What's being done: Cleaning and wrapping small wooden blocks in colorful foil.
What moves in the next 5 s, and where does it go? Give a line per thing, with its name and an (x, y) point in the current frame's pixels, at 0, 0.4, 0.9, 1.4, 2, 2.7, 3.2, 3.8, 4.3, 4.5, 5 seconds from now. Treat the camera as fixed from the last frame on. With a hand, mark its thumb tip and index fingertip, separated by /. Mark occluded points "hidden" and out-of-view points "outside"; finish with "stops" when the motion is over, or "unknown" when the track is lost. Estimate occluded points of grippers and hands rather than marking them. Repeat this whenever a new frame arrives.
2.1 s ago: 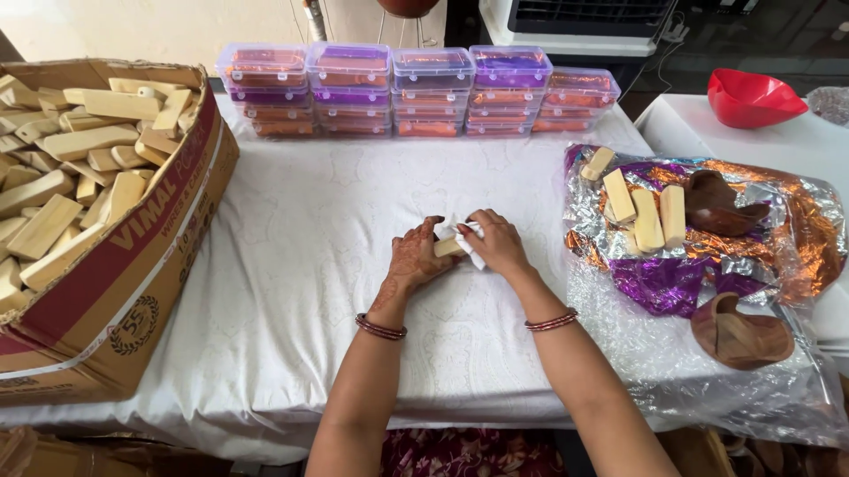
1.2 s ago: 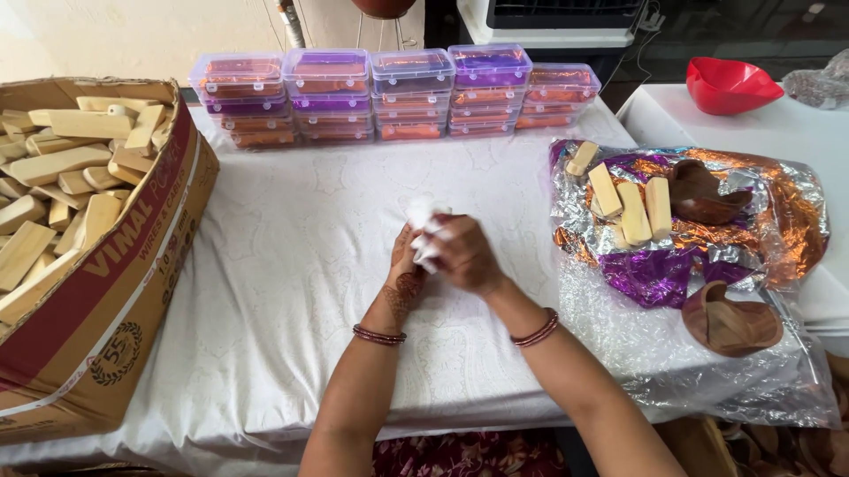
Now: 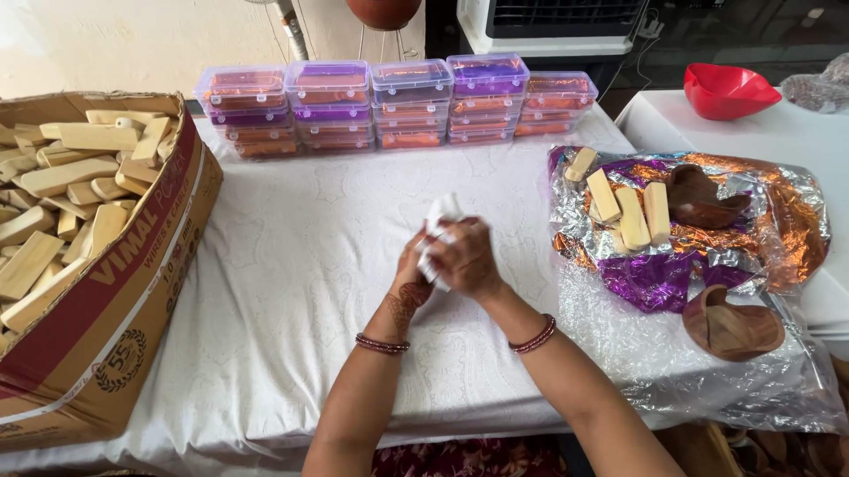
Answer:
bundle of pale wooden blocks: (442, 235) (437, 229) (445, 255) (416, 234) (450, 245) (442, 266) (409, 231) (410, 231) (428, 259) (421, 247) (430, 240)
white wiping cloth: (438, 233) (423, 238) (456, 229) (428, 268) (465, 234) (448, 234) (403, 273) (410, 261) (441, 233) (423, 243) (467, 239)
left hand: (427, 230)/(440, 223) (421, 235)/(441, 231) (455, 268)/(442, 220) (406, 227)/(413, 215) (460, 254)/(453, 231) (429, 239)/(445, 235) (385, 234)/(401, 218) (392, 231)/(406, 219) (413, 238)/(431, 229) (407, 234)/(424, 229) (427, 245)/(413, 219)
right hand: (420, 261)/(423, 249) (424, 260)/(421, 248) (465, 217)/(467, 203) (423, 253)/(427, 241) (456, 219)/(456, 218) (444, 227)/(448, 207) (402, 278)/(392, 260) (409, 265)/(406, 240) (431, 246)/(431, 241) (423, 248)/(427, 244) (460, 239)/(457, 221)

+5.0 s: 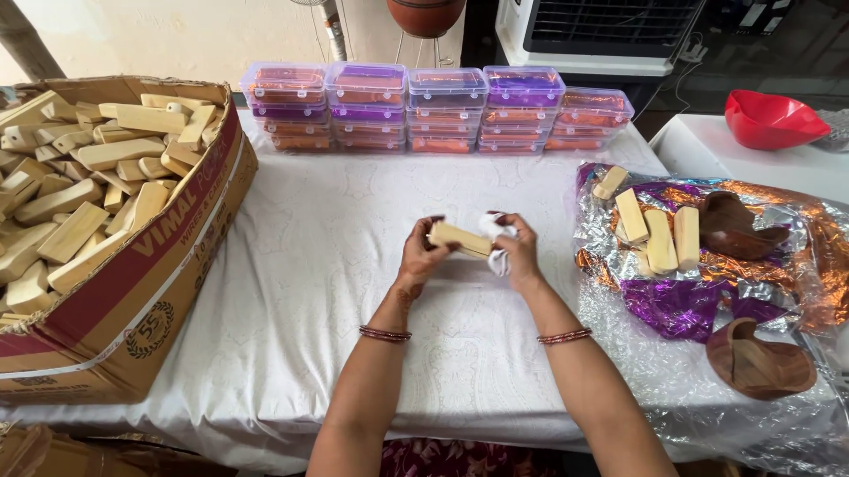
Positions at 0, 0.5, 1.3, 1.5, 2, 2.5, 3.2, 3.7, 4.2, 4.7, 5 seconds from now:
bundle of pale wooden blocks: (460, 240) (468, 260) (473, 260) (474, 260) (465, 259) (460, 227) (471, 253) (467, 251) (467, 264) (459, 269) (473, 236)
white wiping cloth: (497, 242) (487, 245) (467, 253) (494, 252) (480, 250) (485, 216) (493, 225) (489, 250) (483, 223) (471, 235) (486, 229)
left hand: (458, 244)/(445, 218) (472, 281)/(455, 238) (470, 272)/(444, 221) (475, 282)/(450, 214) (474, 282)/(454, 219) (444, 233)/(452, 222) (462, 238)/(480, 236) (474, 266)/(455, 216) (457, 243)/(469, 235) (455, 241)/(471, 245) (481, 245)/(472, 223)
right hand: (490, 241)/(489, 224) (475, 243)/(480, 228) (465, 251)/(464, 236) (492, 249)/(491, 237) (472, 256)/(478, 242) (477, 238)/(481, 215) (482, 227)/(490, 201) (487, 244)/(488, 236) (476, 235)/(475, 222) (459, 251)/(454, 234) (504, 217)/(486, 211)

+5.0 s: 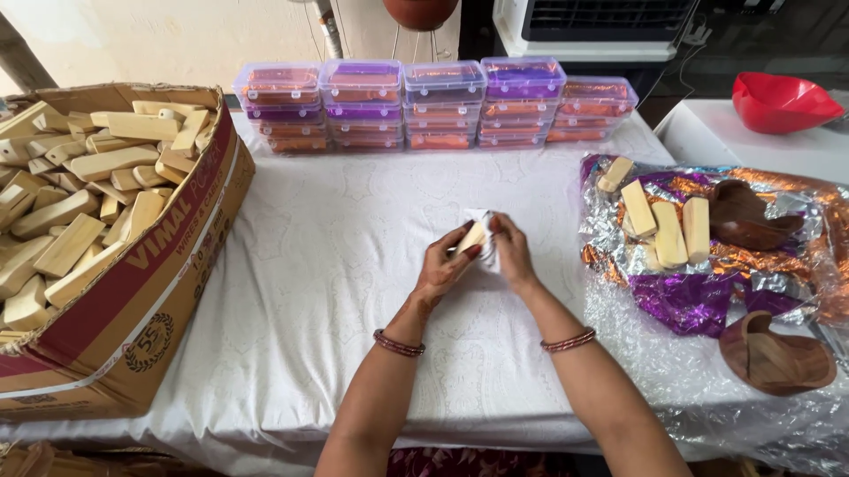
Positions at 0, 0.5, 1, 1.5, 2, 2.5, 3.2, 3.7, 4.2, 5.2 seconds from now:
bundle of pale wooden blocks: (471, 238) (466, 256) (480, 235) (481, 256) (478, 258) (482, 261) (475, 246) (484, 248) (458, 240) (481, 250)
white wiping cloth: (484, 232) (479, 226) (518, 216) (509, 225) (503, 228) (491, 240) (512, 205) (526, 207) (486, 255) (572, 218)
left hand: (479, 248)/(470, 225) (457, 241)/(459, 217) (482, 251)/(453, 215) (475, 283)/(459, 243) (473, 281)/(457, 252) (488, 282)/(475, 241) (457, 245)/(471, 235) (480, 245)/(480, 226) (461, 253)/(442, 220) (491, 268)/(479, 223)
right hand: (502, 219)/(484, 213) (467, 235)/(475, 207) (500, 217)/(512, 194) (497, 232)/(503, 218) (496, 233)/(500, 221) (486, 243)/(489, 229) (511, 222)/(515, 200) (521, 215)/(522, 200) (480, 244)/(482, 239) (528, 227)/(531, 205)

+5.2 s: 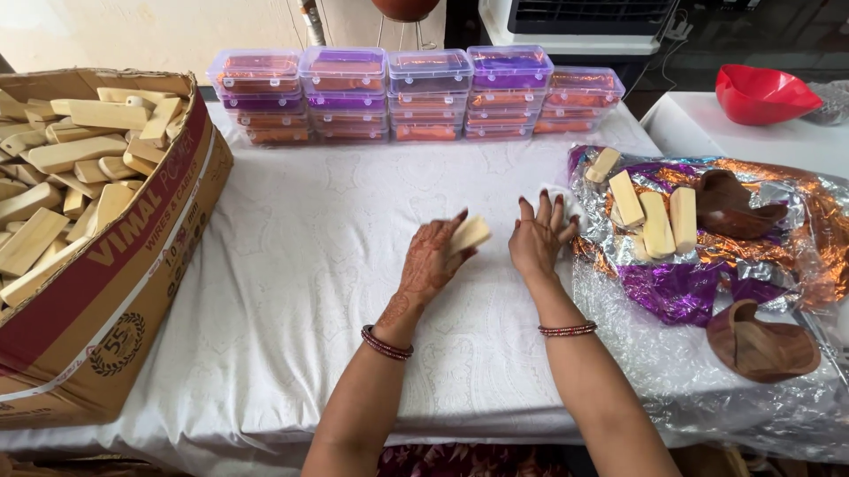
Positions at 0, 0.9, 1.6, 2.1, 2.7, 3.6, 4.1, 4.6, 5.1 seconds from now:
bundle of pale wooden blocks: (468, 236) (473, 250) (465, 257) stops
white wiping cloth: (558, 205) (574, 224) stops
purple and silver foil sheet: (667, 290) (667, 290) (667, 290) (667, 290) (667, 290) (679, 370) (677, 437) (613, 390) (458, 212)
left hand: (478, 254)/(466, 210) (470, 269)/(468, 235) (638, 411)/(647, 363) (702, 425)/(695, 409) (715, 423)/(717, 408) (664, 283)/(634, 249) (717, 392)/(666, 368) (609, 457)/(652, 338) (417, 191)/(426, 200)
right hand: (514, 214)/(518, 193) (477, 257)/(479, 241) (691, 463)/(703, 461) (703, 441)/(717, 421) (650, 352)/(665, 319) (674, 427)/(680, 412) (676, 471)/(691, 462) (644, 398)/(644, 365) (489, 249)/(480, 214)

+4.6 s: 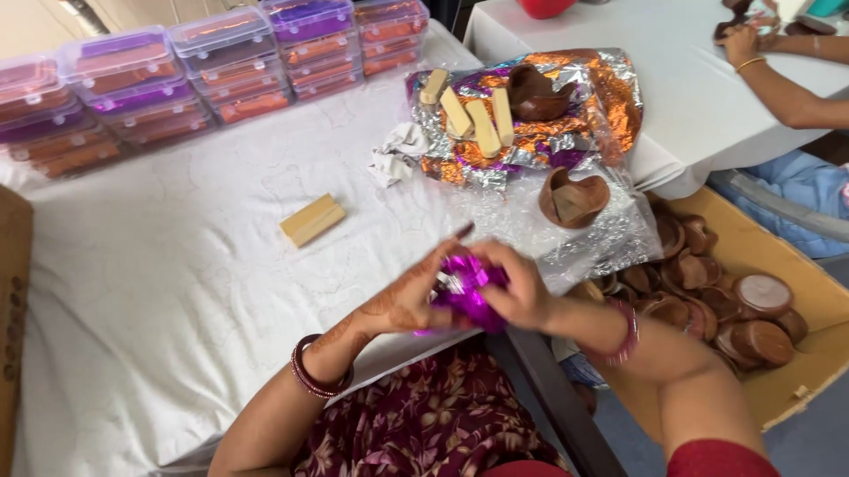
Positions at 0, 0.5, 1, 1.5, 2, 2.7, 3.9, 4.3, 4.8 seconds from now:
bundle of pale wooden blocks: (313, 220) (313, 220) (332, 216) (359, 136) (313, 235) (328, 221) (322, 198) (321, 218) (322, 216)
purple and silver foil sheet: (466, 289) (284, 181) (291, 196) (309, 219) (299, 194) (309, 207) (304, 207) (304, 203) (301, 201)
left hand: (464, 343)/(469, 234) (234, 171)/(248, 178) (261, 207)/(263, 192) (290, 217)/(293, 194) (283, 198)/(268, 184) (294, 203)/(282, 187) (331, 254)/(278, 184) (318, 239)/(297, 195) (315, 238)/(307, 214)
right hand: (486, 285)/(474, 259) (322, 206)/(303, 175) (339, 227)/(333, 200) (352, 162)/(369, 139) (330, 249)/(315, 220) (338, 241)/(331, 211) (333, 223)/(328, 182) (340, 232)/(320, 200) (362, 236)/(355, 223)

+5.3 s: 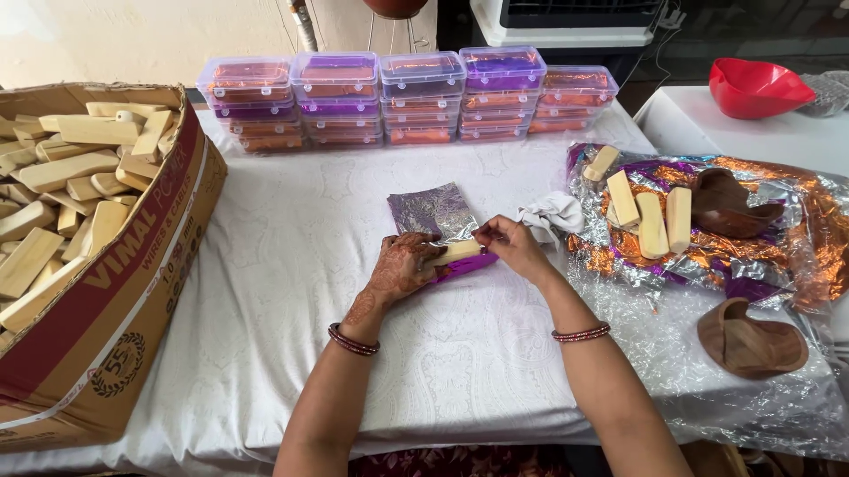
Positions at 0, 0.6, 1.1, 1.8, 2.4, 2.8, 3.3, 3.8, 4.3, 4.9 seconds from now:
purple and silver foil sheet: (440, 229) (438, 232) (439, 228) (440, 230) (432, 235) (440, 235) (440, 233) (440, 232) (440, 237) (446, 249)
left hand: (439, 273)/(442, 248) (425, 270)/(437, 250) (444, 269)/(437, 249) (429, 255)/(428, 247) (422, 249)/(424, 236) (427, 244)/(410, 224) (433, 264)/(443, 242) (442, 269)/(445, 251) (442, 258)/(441, 252) (439, 276)/(440, 261)
right hand: (478, 241)/(477, 234) (475, 263)/(478, 245) (482, 255)/(486, 249) (480, 244)/(483, 237) (449, 268)/(447, 249) (454, 269)/(451, 241) (455, 269)/(455, 249) (458, 269)/(459, 254) (462, 241)/(471, 228) (460, 275)/(462, 262)

